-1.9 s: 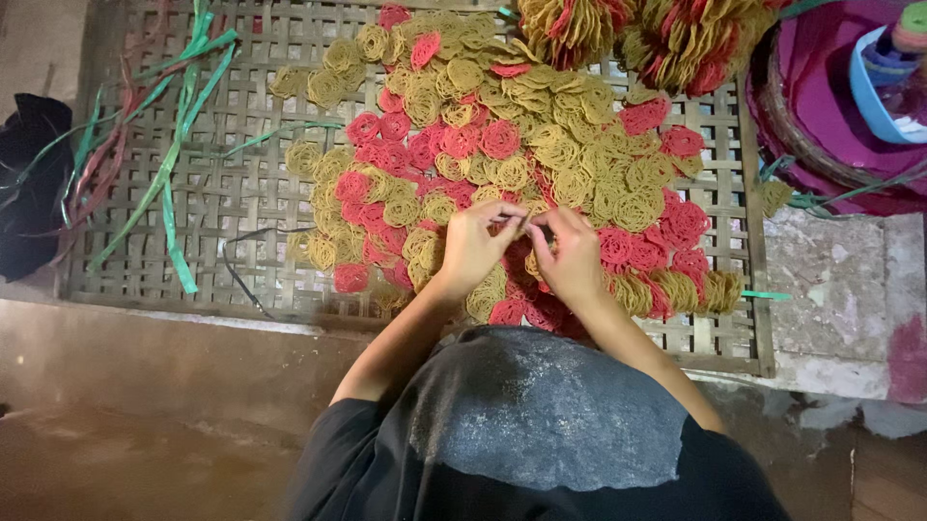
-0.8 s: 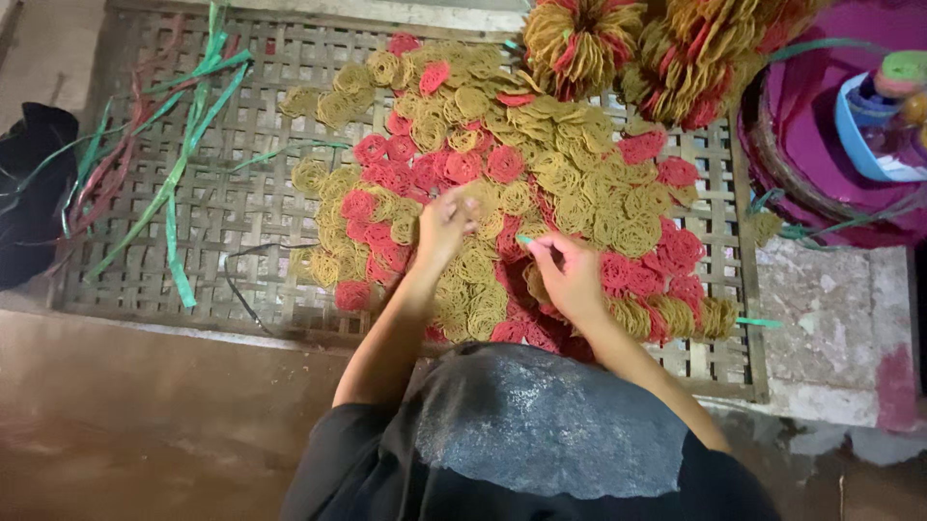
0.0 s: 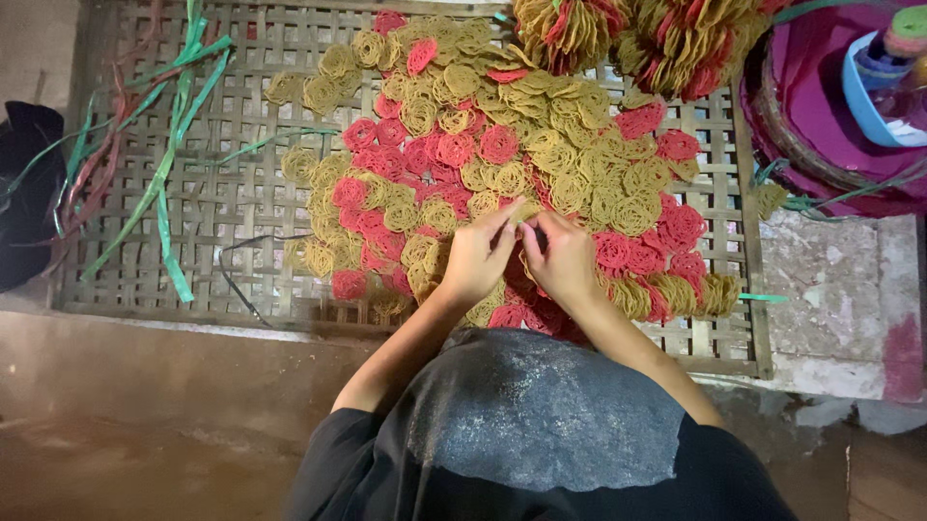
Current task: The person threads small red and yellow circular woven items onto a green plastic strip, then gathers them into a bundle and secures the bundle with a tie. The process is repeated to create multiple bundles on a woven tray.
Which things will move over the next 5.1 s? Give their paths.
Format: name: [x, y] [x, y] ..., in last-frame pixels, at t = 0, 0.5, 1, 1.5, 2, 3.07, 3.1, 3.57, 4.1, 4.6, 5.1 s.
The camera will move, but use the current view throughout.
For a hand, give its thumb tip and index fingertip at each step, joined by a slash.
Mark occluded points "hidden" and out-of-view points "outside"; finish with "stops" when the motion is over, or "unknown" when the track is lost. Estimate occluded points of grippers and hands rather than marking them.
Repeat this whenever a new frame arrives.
yellow woven disc: [521, 213] [531, 233] hidden hidden hidden hidden hidden hidden hidden hidden hidden
yellow woven disc: hidden hidden hidden [473, 205] [506, 218] [490, 223] [490, 224] hidden hidden hidden hidden
left hand: [510, 225]/[518, 196] [512, 226]/[520, 218] [450, 203]/[446, 175] [457, 200]/[466, 184] [491, 220]/[507, 200] [475, 217]/[493, 209] [477, 218]/[495, 209] [445, 266]/[447, 227] [475, 244]/[465, 206] [393, 219]/[393, 196] [473, 220]/[487, 209]
right hand: [523, 227]/[532, 228] [552, 227]/[546, 212] [547, 231]/[538, 230] [523, 237]/[525, 240] [518, 233]/[524, 232] [511, 234]/[513, 235] [512, 233]/[513, 235] [516, 233]/[523, 237] [508, 240]/[512, 240] [516, 236]/[521, 237] [513, 233]/[514, 236]

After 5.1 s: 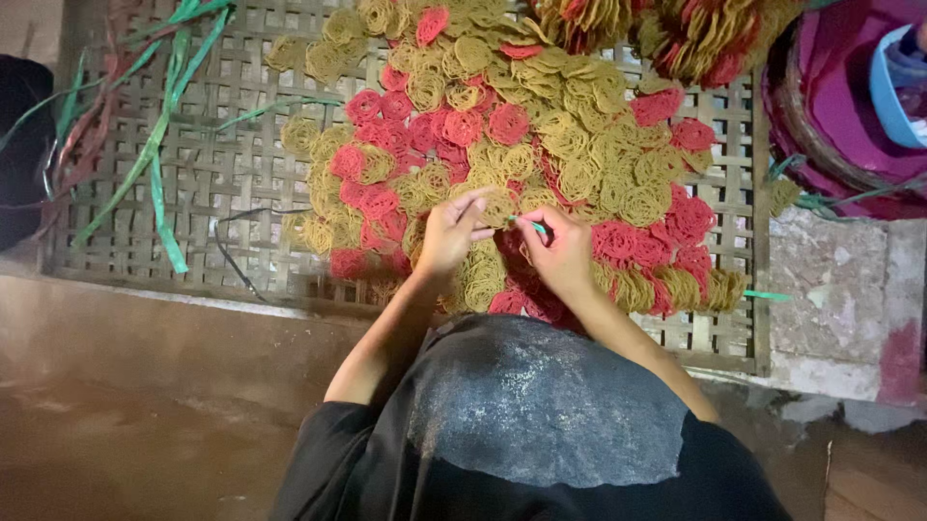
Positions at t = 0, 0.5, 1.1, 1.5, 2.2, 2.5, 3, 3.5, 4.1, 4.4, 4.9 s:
bundle of red and yellow discs on green strip: [626, 287] [627, 287] [628, 287] [629, 288] [600, 282] [632, 287] [630, 287] [632, 289] [634, 289] [636, 292] [609, 279]
yellow woven disc: [494, 207] [514, 206] [519, 215] [540, 243] hidden hidden hidden hidden hidden hidden hidden
red woven disc: hidden hidden hidden hidden hidden [512, 186] [524, 199] [531, 203] [541, 209] [550, 228] [579, 233]
left hand: [479, 202]/[493, 192] [501, 221]/[511, 189] [512, 218]/[519, 205] [517, 210]/[523, 199] [506, 223]/[519, 196] [495, 186]/[505, 178] [508, 201]/[512, 188] [514, 217]/[525, 198] [532, 214]/[531, 206] [533, 216]/[530, 207] [520, 258]/[524, 218]
right hand: [520, 219]/[521, 222] [518, 221]/[527, 222] [525, 223]/[529, 222] [567, 211]/[559, 191] [581, 212]/[572, 214] [550, 217]/[551, 218] [532, 213]/[537, 212] [534, 218]/[542, 216] [547, 223]/[554, 221] [584, 220]/[576, 194] [598, 205]/[590, 208]

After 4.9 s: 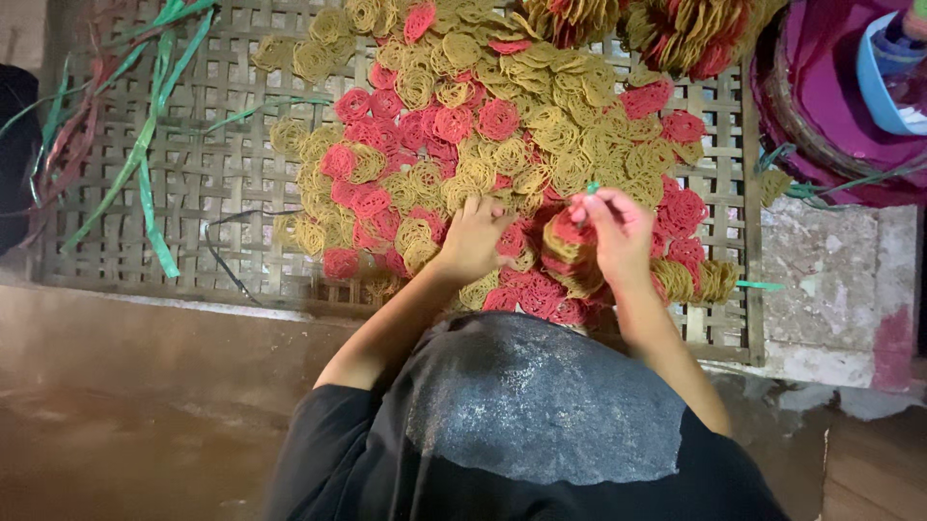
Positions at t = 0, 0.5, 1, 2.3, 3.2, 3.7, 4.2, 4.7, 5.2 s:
bundle of red and yellow discs on green strip: [601, 272] [626, 280] [623, 280] [624, 278] [641, 283] [591, 276] [611, 283] [609, 276] [615, 285]
red woven disc: [510, 239] [497, 195] [515, 199] [537, 204] [547, 241] hidden hidden hidden hidden
left hand: [513, 254]/[516, 214] [474, 187]/[491, 178] [499, 198]/[510, 184] [502, 219]/[528, 198] [540, 223]/[544, 219] [496, 250]/[511, 241] [500, 244]/[501, 232] [493, 237]/[495, 237] [491, 234]/[490, 238]
right hand: [588, 199]/[581, 202] [534, 220]/[536, 221] [525, 213]/[532, 209] [532, 222]/[540, 220] [547, 228]/[546, 222] [611, 248]/[603, 222] [664, 330]/[659, 284] [580, 295]/[558, 271] [764, 300]/[765, 280]

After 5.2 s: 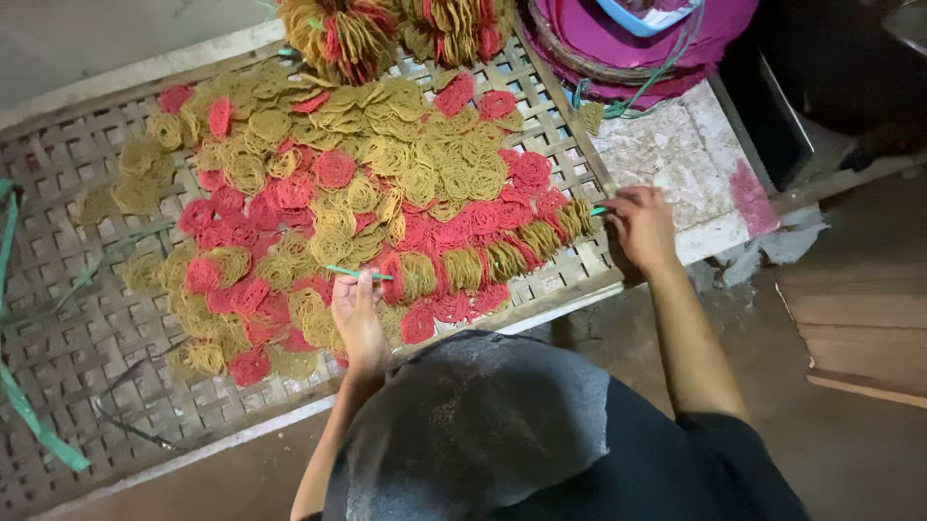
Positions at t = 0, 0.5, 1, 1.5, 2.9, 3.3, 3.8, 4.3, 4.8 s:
bundle of red and yellow discs on green strip: [492, 262] [434, 221] [403, 230] [402, 225] [368, 251] [367, 250] [380, 232] [403, 238] [410, 239]
left hand: [364, 272]/[366, 275] [254, 261]/[256, 260] [253, 237]/[260, 229] [381, 195]/[388, 201] [382, 213]/[392, 205] [378, 196]/[388, 188] [360, 195]/[362, 189] [362, 221]/[349, 202] [363, 218]/[365, 203]
right hand: [615, 213]/[606, 197] [578, 153]/[578, 162] [489, 142]/[484, 124] [389, 180]/[387, 177] [402, 220]/[376, 182] [391, 211]/[388, 206] [433, 225]/[434, 224] [454, 228]/[458, 230] [451, 241]/[449, 240]

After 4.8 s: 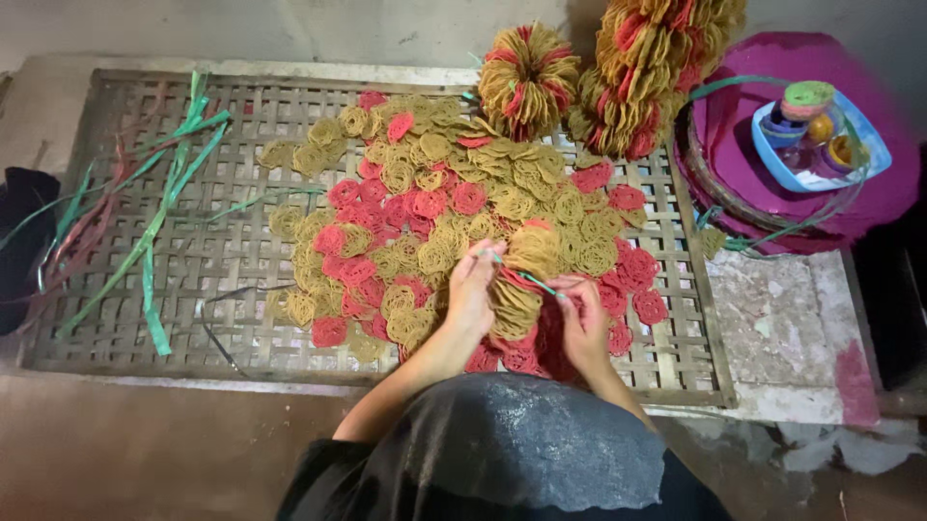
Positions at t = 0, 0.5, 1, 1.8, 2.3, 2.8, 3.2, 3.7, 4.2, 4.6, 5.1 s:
bundle of red and yellow discs on green strip: [521, 281] [524, 295] [519, 288] [506, 273] [510, 293] [521, 289] [515, 281] [510, 288] [509, 270] [500, 246] [509, 264]
left hand: [489, 247]/[494, 236] [487, 256]/[496, 249] [530, 254]/[545, 249] [541, 257]/[551, 245] [533, 263]/[536, 256] [532, 247]/[539, 245] [486, 252]/[486, 257] [477, 252]/[521, 261] [433, 230]/[504, 239] [453, 232]/[503, 230] [466, 240]/[507, 243]
right hand: [558, 297]/[557, 296] [591, 291]/[593, 293] [558, 245]/[557, 242] [557, 255]/[562, 254] [546, 271]/[557, 263] [536, 265]/[546, 258] [554, 289]/[566, 296] [527, 282]/[519, 268] [558, 277]/[560, 237] [561, 248]/[579, 216] [527, 262]/[530, 246]

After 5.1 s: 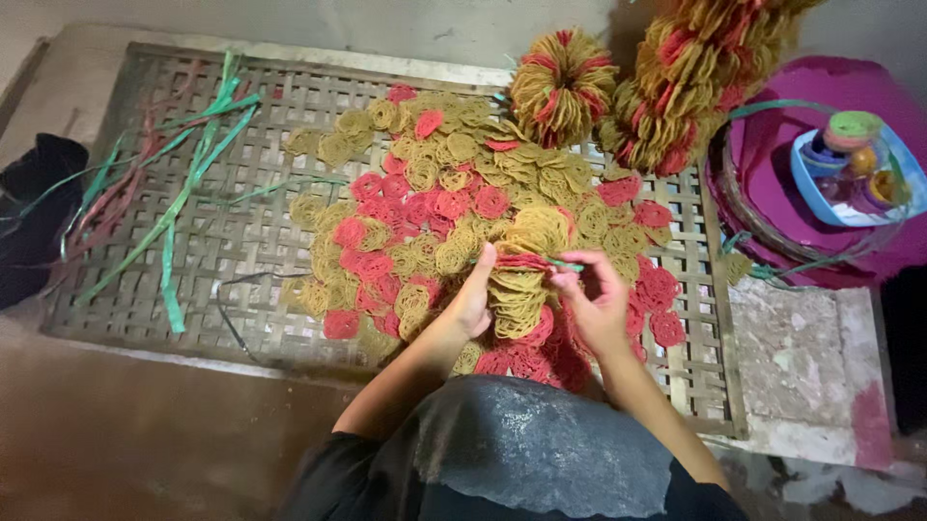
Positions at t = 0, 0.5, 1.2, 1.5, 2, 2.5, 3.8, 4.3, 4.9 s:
bundle of red and yellow discs on green strip: [527, 272] [542, 255] [566, 55] [563, 70] stops
thin green plastic strip: [285, 182] [285, 182] [285, 182] [285, 182] [285, 182] [287, 191] [672, 328] [592, 279] [516, 268]
left hand: [489, 247]/[529, 253] [530, 248]/[527, 222] [376, 276]/[387, 258] [369, 293]/[370, 276] [221, 261]/[209, 249] [216, 192]/[207, 174] [365, 306]/[374, 289] [503, 358]/[512, 353] [486, 320]/[487, 325]
right hand: [551, 277]/[556, 261] [575, 260]/[545, 243] [513, 94]/[554, 19] [517, 202]/[539, 154] [450, 294]/[450, 282] [354, 330]/[350, 325] [789, 304]/[785, 298] [504, 362]/[499, 380] [500, 323]/[500, 317]

